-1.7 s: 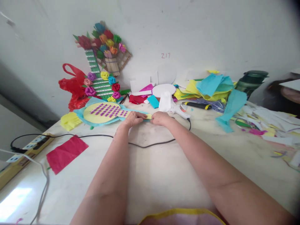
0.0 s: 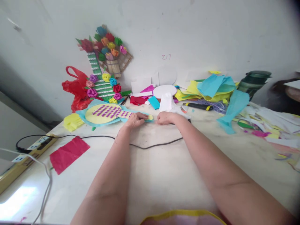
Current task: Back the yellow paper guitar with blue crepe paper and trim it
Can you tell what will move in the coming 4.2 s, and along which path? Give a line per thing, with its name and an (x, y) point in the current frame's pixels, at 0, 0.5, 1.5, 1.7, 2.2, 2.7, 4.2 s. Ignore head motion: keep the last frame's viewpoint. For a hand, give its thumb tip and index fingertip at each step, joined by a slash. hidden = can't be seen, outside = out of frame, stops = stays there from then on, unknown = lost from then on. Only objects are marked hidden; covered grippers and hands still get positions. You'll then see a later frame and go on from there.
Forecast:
black-handled scissors: (165, 123) (164, 121) hidden hidden hidden hidden (160, 119)
left hand: (143, 121)/(148, 120) (143, 119)/(146, 118) (146, 120)/(148, 120) (146, 120)/(148, 120) (146, 120)/(148, 120) (146, 120)/(148, 120) (146, 120)/(146, 112)
right hand: (158, 124)/(160, 126) (152, 118)/(156, 120) (154, 121)/(159, 122) (154, 121)/(159, 122) (154, 121)/(159, 122) (153, 121)/(157, 122) (158, 124)/(150, 122)

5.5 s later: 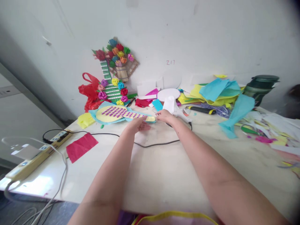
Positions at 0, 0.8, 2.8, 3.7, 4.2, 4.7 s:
yellow paper guitar with blue crepe backing: (120, 114) (120, 113) (145, 104) stops
black-handled scissors: (165, 122) (168, 123) (170, 122) (172, 119) hidden hidden
left hand: (146, 116)/(147, 120) (146, 116)/(143, 116) unknown

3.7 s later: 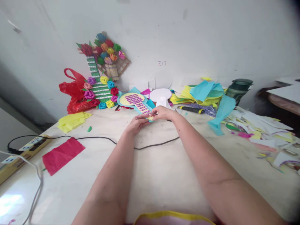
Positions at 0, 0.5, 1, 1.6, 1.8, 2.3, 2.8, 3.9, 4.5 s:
right hand: (153, 120)/(152, 118) (153, 120)/(153, 119) (153, 119)/(154, 120) (152, 118)/(153, 120) (150, 116)/(154, 118) (157, 120)/(162, 121) (154, 120)/(159, 120) (155, 119)/(158, 120) (155, 119)/(156, 122)

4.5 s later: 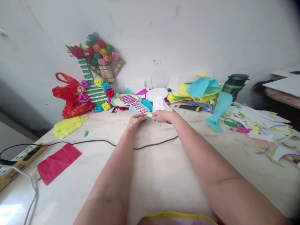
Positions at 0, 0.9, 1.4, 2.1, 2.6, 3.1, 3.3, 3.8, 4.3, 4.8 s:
black-handled scissors: (165, 122) (165, 121) (165, 121) (164, 121) (162, 124) (160, 127) (160, 127) (160, 125) (160, 125) (158, 126)

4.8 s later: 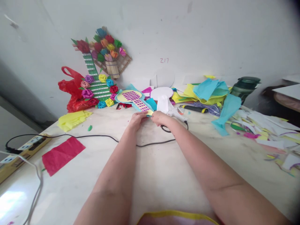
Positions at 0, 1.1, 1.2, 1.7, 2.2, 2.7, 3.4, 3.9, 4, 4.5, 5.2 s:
left hand: (147, 116)/(148, 112) (145, 116)/(148, 112) (145, 115)/(148, 112) (144, 108)/(143, 109) (146, 107)/(147, 106) (147, 109)/(149, 104) (148, 111)/(149, 104) (150, 113)/(150, 105) (150, 114)/(150, 105) (150, 115)/(151, 105) (149, 112)/(149, 105)
right hand: (152, 120)/(154, 123) (151, 119)/(153, 122) (151, 119)/(153, 121) (150, 117)/(151, 120) (152, 117)/(152, 121) (152, 118)/(153, 122) (152, 118)/(153, 121) (151, 118)/(153, 120) (151, 118)/(153, 119) (151, 118)/(152, 116) (153, 119)/(154, 121)

